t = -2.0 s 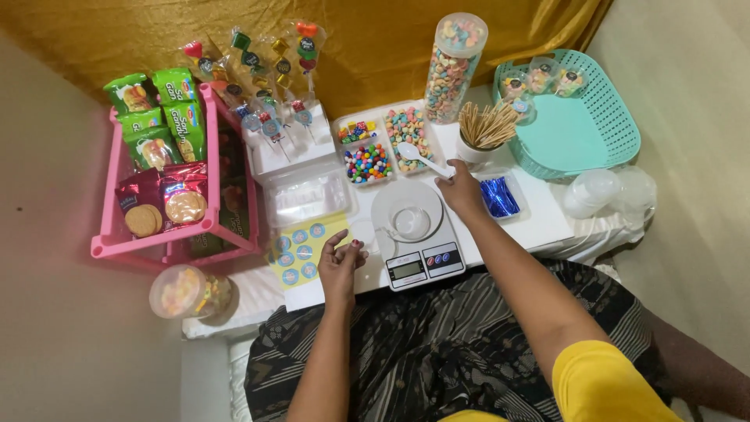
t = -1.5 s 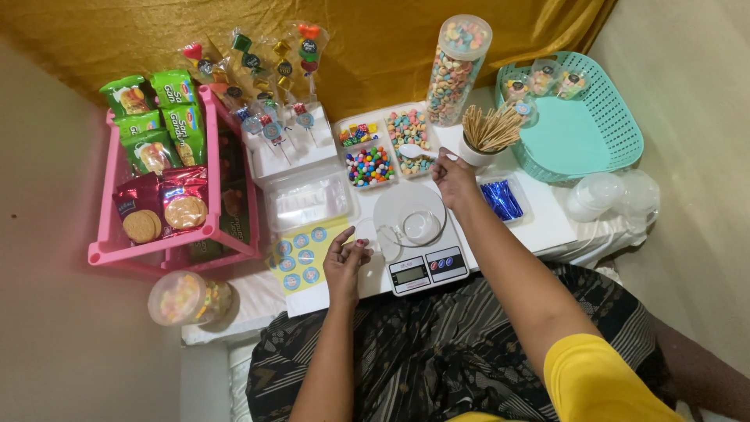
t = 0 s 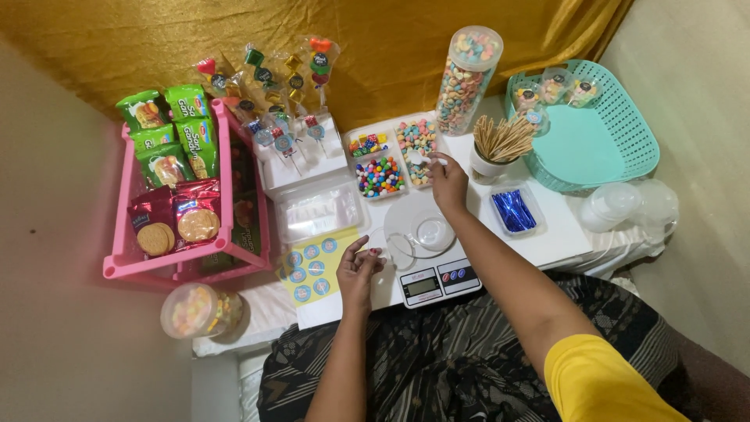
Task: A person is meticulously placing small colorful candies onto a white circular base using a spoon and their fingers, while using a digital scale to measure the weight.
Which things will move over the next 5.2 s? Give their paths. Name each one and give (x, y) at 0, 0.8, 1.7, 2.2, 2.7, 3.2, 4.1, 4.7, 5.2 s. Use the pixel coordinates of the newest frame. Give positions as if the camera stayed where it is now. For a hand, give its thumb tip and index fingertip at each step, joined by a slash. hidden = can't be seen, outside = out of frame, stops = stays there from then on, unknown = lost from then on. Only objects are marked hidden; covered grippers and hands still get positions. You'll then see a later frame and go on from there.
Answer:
white plastic spoon: (427, 161) (427, 168) (431, 168) (445, 186) (448, 233) (436, 179) (434, 170) (450, 165) (453, 170)
left hand: (375, 251)/(365, 239) (375, 249)/(367, 239) (374, 250)/(366, 238) (372, 251)/(360, 233) (376, 256)/(360, 233) (377, 257)/(361, 235) (382, 232)/(370, 211) (380, 239)/(368, 219) (382, 241)/(370, 222)
right hand: (436, 163)/(430, 155) (440, 164)/(433, 162) (459, 169)/(451, 165) (479, 187)/(470, 182) (471, 235)/(463, 229) (447, 180)/(441, 172) (454, 165)/(448, 162) (458, 166)/(451, 161) (477, 168)/(472, 165)

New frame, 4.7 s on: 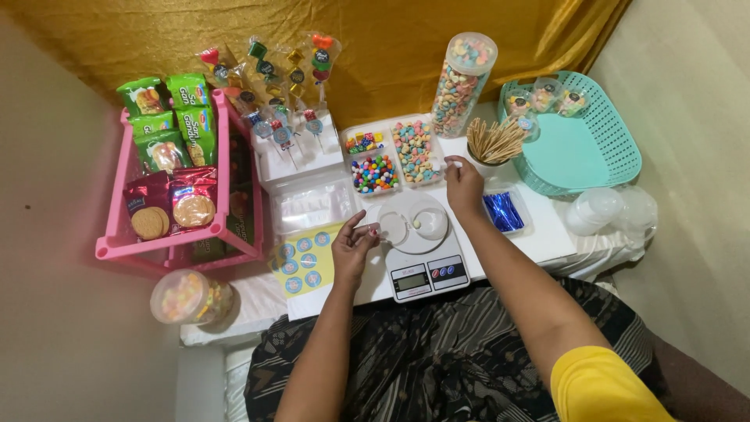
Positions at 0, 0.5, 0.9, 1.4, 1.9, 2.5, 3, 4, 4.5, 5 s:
white plastic spoon: (443, 164) (447, 171) (445, 169) (440, 171) (446, 175) (452, 220) (461, 176) (407, 143) (434, 166) (437, 154)
right hand: (451, 166)/(445, 161) (470, 170)/(464, 167) (470, 171)/(466, 168) (468, 171)/(462, 167) (478, 176)/(470, 172) (470, 223)/(462, 219) (471, 182)/(466, 173) (419, 162)/(410, 153) (448, 177)/(438, 166) (453, 161)/(445, 153)

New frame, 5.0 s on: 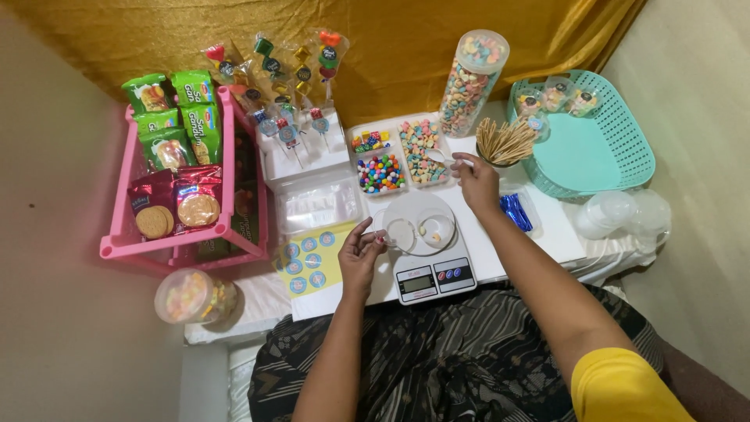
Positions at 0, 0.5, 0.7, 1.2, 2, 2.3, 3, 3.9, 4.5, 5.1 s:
white plastic spoon: (445, 159) (440, 158) (437, 160) (438, 166) (456, 177) (453, 200) (453, 234) (455, 229) (446, 232) (456, 202)
right hand: (461, 166)/(454, 158) (460, 160)/(453, 155) (451, 161)/(445, 158) (459, 167)/(453, 163) (481, 180)/(473, 174) (491, 205)/(481, 199) (476, 240)/(467, 233) (479, 238)/(471, 230) (457, 241)/(448, 231) (476, 211)/(469, 201)

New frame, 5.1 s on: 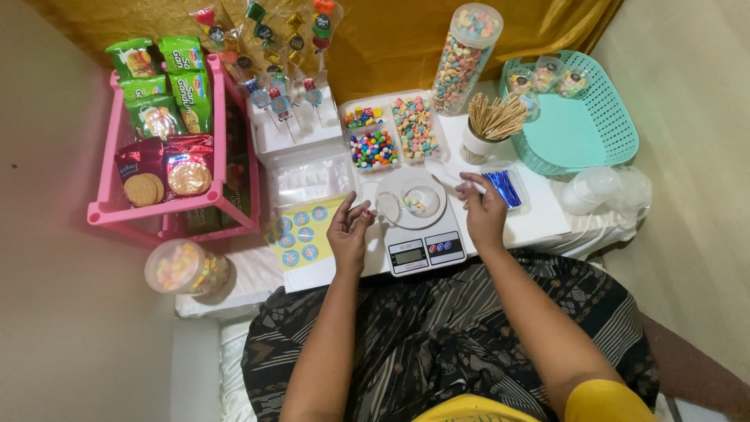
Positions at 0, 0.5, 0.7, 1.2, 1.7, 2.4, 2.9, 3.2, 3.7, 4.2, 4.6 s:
white plastic spoon: (450, 177) (432, 149) (428, 148) (435, 151) (444, 178) (445, 192) (440, 139) (435, 135) (433, 141) (438, 146) (444, 159)
right hand: (470, 186)/(463, 177) (446, 150)/(441, 144) (446, 149)/(441, 145) (459, 155)/(451, 151) (480, 183)/(471, 177) (465, 196)/(456, 190) (459, 140)/(453, 136) (448, 137)/(443, 133) (453, 142)/(448, 138) (462, 150)/(455, 145) (475, 163)/(466, 157)

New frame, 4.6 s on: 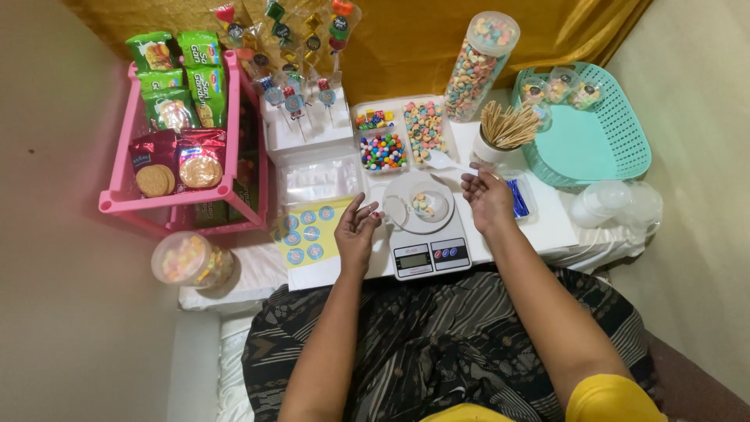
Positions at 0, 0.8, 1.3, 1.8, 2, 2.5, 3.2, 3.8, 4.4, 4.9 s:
white plastic spoon: (452, 165) (448, 213) (446, 209) (454, 183) (454, 161) (442, 151) (448, 156) (454, 200) (462, 169) (434, 122)
right hand: (483, 171)/(474, 164) (460, 216)/(452, 208) (456, 215)/(446, 207) (476, 190)/(468, 182) (470, 168)/(464, 160) (455, 153)/(450, 147) (475, 162)/(468, 156) (474, 206)/(468, 199) (477, 176)/(471, 168) (439, 131)/(433, 115)

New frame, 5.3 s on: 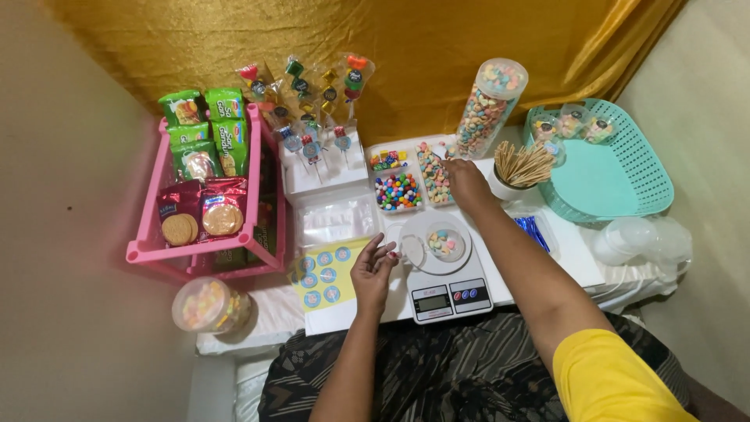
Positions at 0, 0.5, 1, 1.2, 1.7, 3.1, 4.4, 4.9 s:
white plastic spoon: (444, 157) (450, 178) (456, 177) (460, 190) (475, 209) (470, 192) (452, 192) (452, 192)
left hand: (392, 254)/(379, 236) (392, 253)/(379, 235) (391, 252)/(378, 234) (391, 253)/(377, 236) (395, 257)/(377, 237) (399, 252)/(399, 236) stops
right hand: (452, 174)/(441, 164) (460, 198)/(450, 184) (464, 198)/(457, 182) (467, 210)/(461, 196) (483, 228)/(477, 212) (484, 200)/(477, 190) (461, 282)/(485, 230) (457, 290)/(478, 231)

